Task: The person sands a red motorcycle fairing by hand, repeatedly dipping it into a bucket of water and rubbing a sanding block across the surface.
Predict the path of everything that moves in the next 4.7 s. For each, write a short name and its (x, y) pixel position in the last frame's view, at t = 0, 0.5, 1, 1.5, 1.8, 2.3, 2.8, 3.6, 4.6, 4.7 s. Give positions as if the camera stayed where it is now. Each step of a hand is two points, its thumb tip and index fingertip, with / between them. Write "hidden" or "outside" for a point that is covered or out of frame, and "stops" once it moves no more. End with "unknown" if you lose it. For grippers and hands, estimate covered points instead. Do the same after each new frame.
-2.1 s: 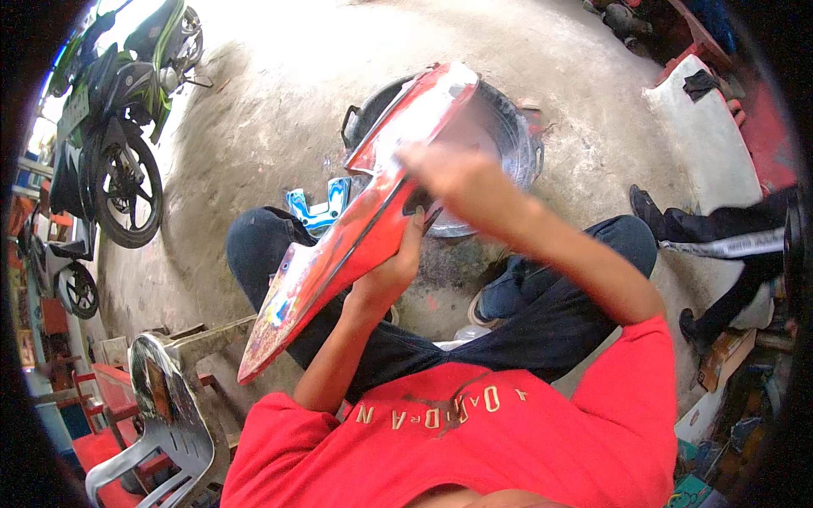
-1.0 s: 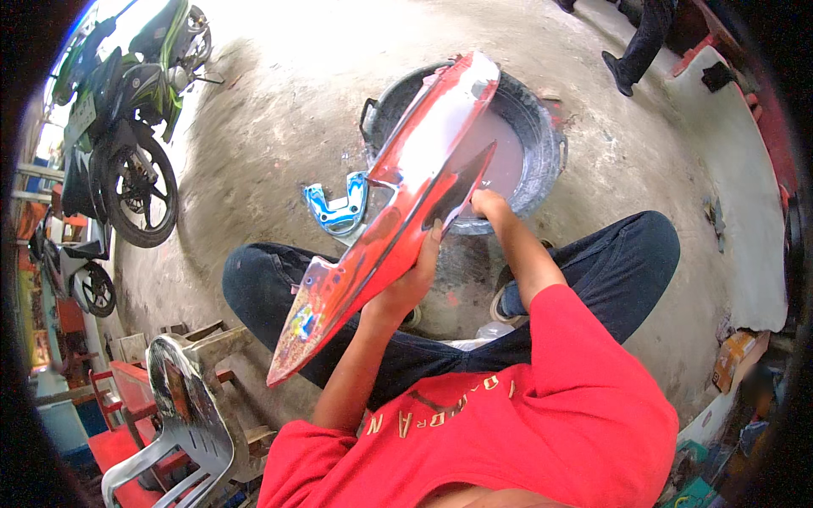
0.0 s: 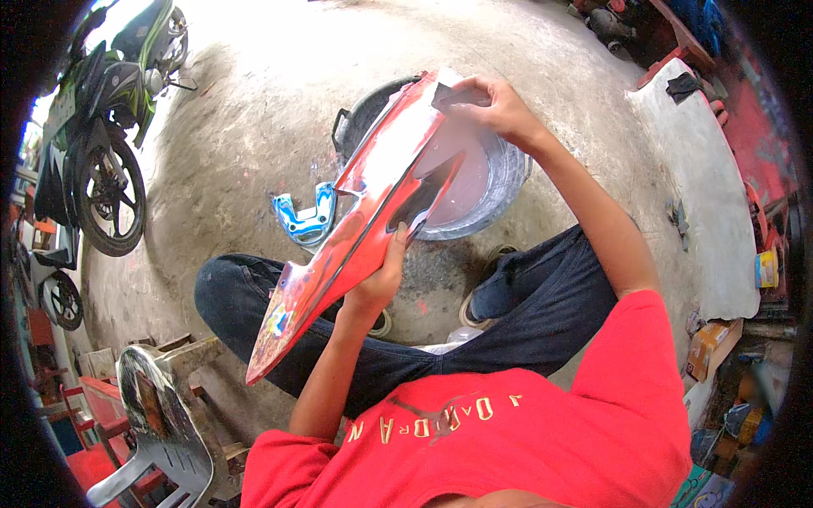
dark sandpaper piece: (447, 97) (396, 165) (421, 127) (390, 160) (399, 158) (421, 122) (405, 137) (388, 175) (423, 118) (421, 120)
left hand: (400, 234)/(389, 203) (404, 236)/(393, 211) (403, 234)/(392, 209) (401, 222)/(390, 201) (401, 230)/(389, 206) (397, 229)/(387, 211) (398, 231)/(382, 205) (401, 228)/(390, 206) (406, 237)/(394, 219) (405, 236)/(392, 218)
right hand: (454, 109)/(450, 93) (421, 182)/(399, 157) (440, 138)/(420, 118) (428, 162)/(400, 146) (432, 166)/(407, 147) (444, 141)/(427, 122) (435, 153)/(413, 133) (428, 166)/(401, 149) (442, 144)/(420, 127) (438, 147)/(417, 131)

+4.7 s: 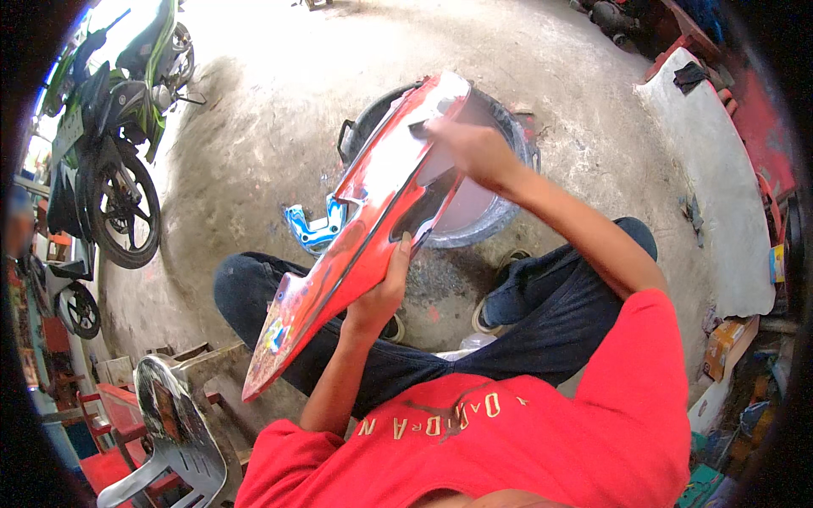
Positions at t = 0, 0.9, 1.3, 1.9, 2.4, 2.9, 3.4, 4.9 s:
red motorcycle fairing: (368, 229) (372, 228) (366, 228) (369, 226) (369, 231) (370, 229) (360, 232) (367, 211)
dark sandpaper piece: (419, 130) (419, 135) (381, 198) (385, 178) (432, 125) (416, 140) (362, 250) hidden
left hand: (407, 247)/(394, 230) (408, 246)/(398, 222) (408, 249)/(398, 229) (407, 251)/(399, 235) (403, 251)/(401, 239) (408, 249)/(399, 237) (409, 251)/(402, 233) (395, 239)/(379, 213)
right hand: (439, 156)/(416, 141) (432, 160)/(409, 144) (422, 189)/(398, 174) (423, 184)/(401, 166) (447, 152)/(426, 133) (444, 155)/(428, 141) (410, 223)/(379, 203) (443, 218)/(441, 215)

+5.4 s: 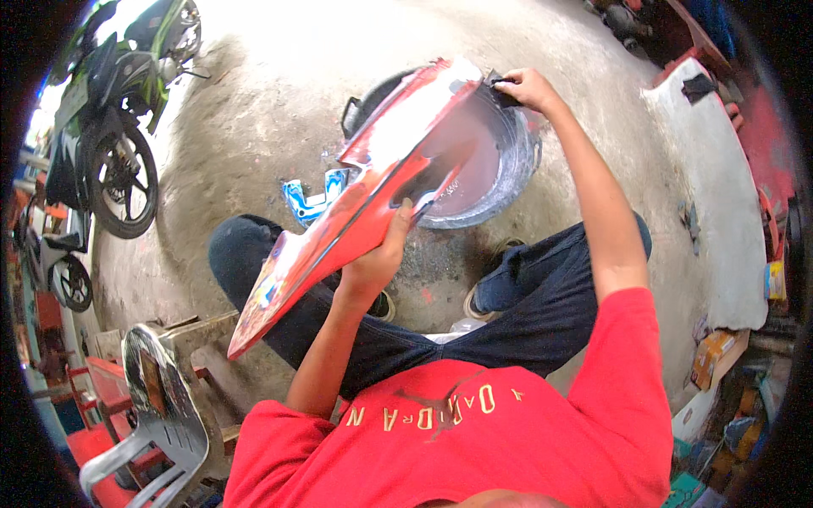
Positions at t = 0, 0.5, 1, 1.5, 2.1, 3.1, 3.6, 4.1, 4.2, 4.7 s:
red motorcycle fairing: (368, 197) (365, 193) (393, 183) (386, 179) (383, 184) (401, 188) (394, 189) (430, 174) (401, 174) (429, 178)
dark sandpaper piece: (503, 91) (383, 160) (424, 122) (408, 130) (398, 140) (416, 134) (371, 234) (439, 153) (383, 213) (403, 215)
left hand: (407, 206)/(392, 180) (414, 206)/(403, 183) (434, 198)/(432, 176) (437, 192)/(429, 164) (436, 198)/(427, 165) (444, 205)/(431, 176) (447, 202)/(436, 177) (461, 179)/(457, 170) (458, 189)/(453, 175) (465, 183)/(463, 167)
right hand: (494, 89)/(497, 87) (427, 162)/(397, 143) (438, 156)/(415, 128) (455, 143)/(419, 120) (434, 156)/(405, 132) (440, 167)/(414, 147) (425, 211)/(388, 191) (458, 176)/(432, 157) (440, 214)/(407, 199) (446, 218)/(418, 197)

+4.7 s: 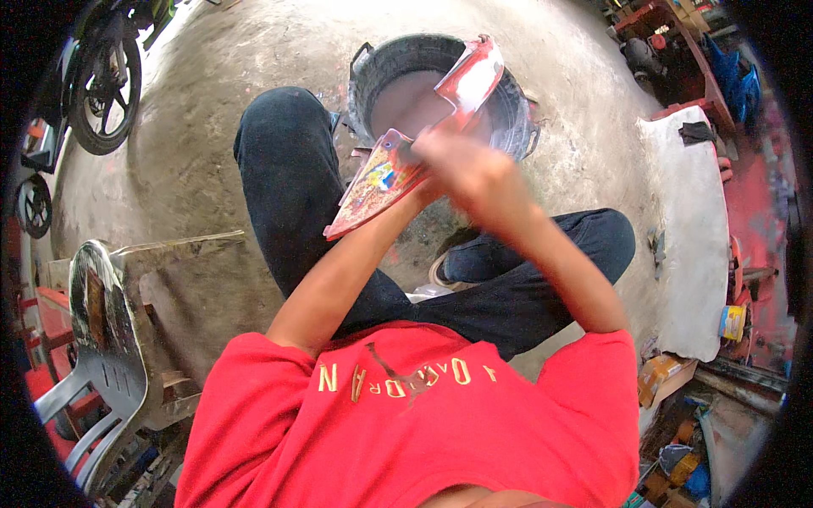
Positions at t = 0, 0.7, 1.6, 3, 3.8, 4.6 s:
red motorcycle fairing: (432, 131) (431, 147) (430, 147) (418, 125) (411, 122) (402, 123)
dark sandpaper piece: (409, 152) (372, 205) (445, 121) (440, 102) (432, 92) (418, 102)
left hand: (467, 144)/(467, 129) (457, 157)/(448, 133) (465, 153)/(469, 129) (457, 134)/(454, 118) (452, 131)/(450, 116) (457, 131)/(453, 103)
right hand: (450, 165)/(430, 137) (423, 189)/(401, 162) (459, 148)/(447, 116) (476, 122)/(462, 91) (472, 105)/(450, 77) (463, 116)/(446, 85)

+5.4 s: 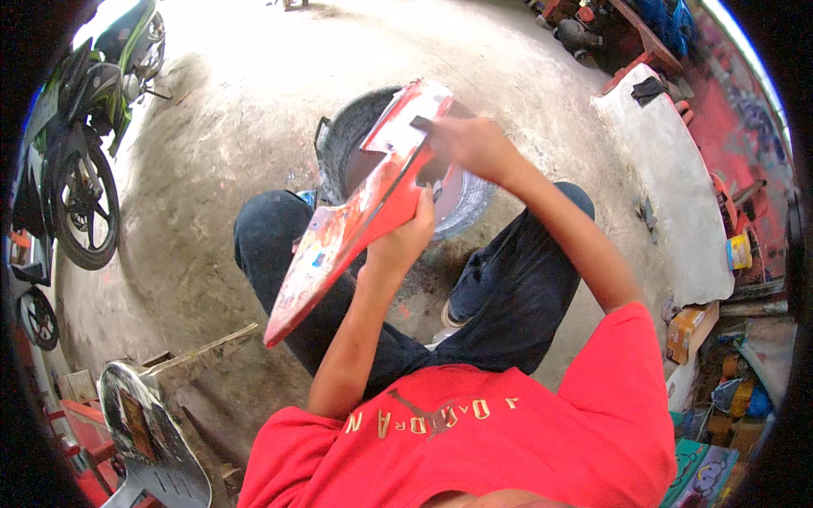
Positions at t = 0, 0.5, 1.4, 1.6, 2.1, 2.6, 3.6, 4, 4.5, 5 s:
red motorcycle fairing: (385, 187) (345, 197) (345, 227) (359, 211) (347, 220) (361, 216) (366, 210) (359, 211) (364, 211) (353, 211)
dark sandpaper piece: (422, 124) hidden hidden hidden (467, 114) (398, 123) (421, 133) (406, 149) (421, 140) (398, 172)
left hand: (423, 196)/(411, 169) (387, 200)/(382, 205) (391, 236)/(376, 212) (396, 230)/(384, 210) (394, 219)/(381, 209) (398, 221)/(386, 198) (402, 215)/(393, 201) (395, 220)/(386, 199) (399, 225)/(387, 206) (394, 226)/(384, 210)
right hand: (440, 144)/(430, 121) (454, 149)/(455, 151) (406, 205)/(406, 206) (412, 207)/(411, 205) (465, 108)/(465, 106) (409, 130)/(408, 126) (430, 160)/(412, 133) (419, 168)/(403, 146) (435, 153)/(419, 135) (421, 172)/(404, 149)

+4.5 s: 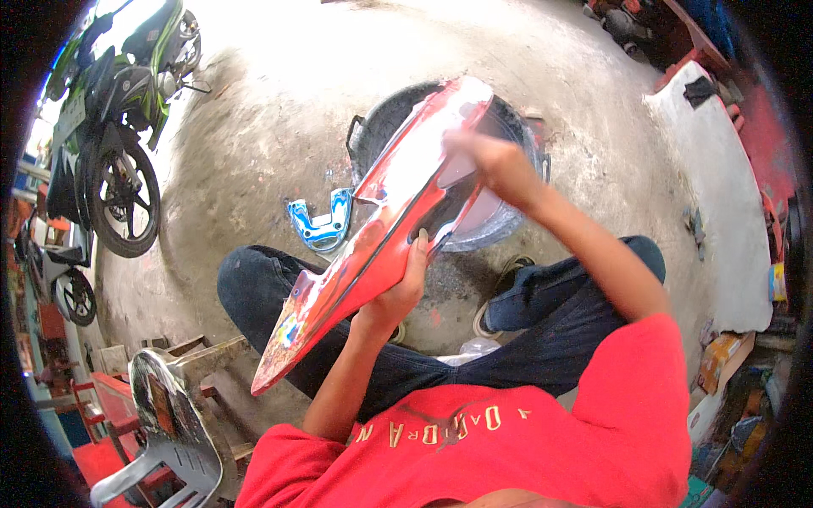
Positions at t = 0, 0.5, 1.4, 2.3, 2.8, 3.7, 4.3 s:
red motorcycle fairing: (384, 226) (372, 227) (367, 225) (368, 228) (364, 230) (372, 233) (367, 244)
dark sandpaper piece: (450, 147) (422, 184) (414, 184) (400, 196) (402, 208) (404, 191) (388, 229)
left hand: (420, 242)/(408, 222) (414, 244)/(405, 227) (408, 242)/(403, 228) (410, 245)/(405, 232) (406, 242)/(403, 227) (419, 252)/(414, 237) (419, 249)/(413, 229)
right hand: (465, 162)/(448, 142) (448, 184)/(428, 159) (443, 182)/(424, 159) (427, 192)/(407, 174) (411, 242)/(390, 185) (417, 254)/(399, 179) (414, 252)/(395, 187)

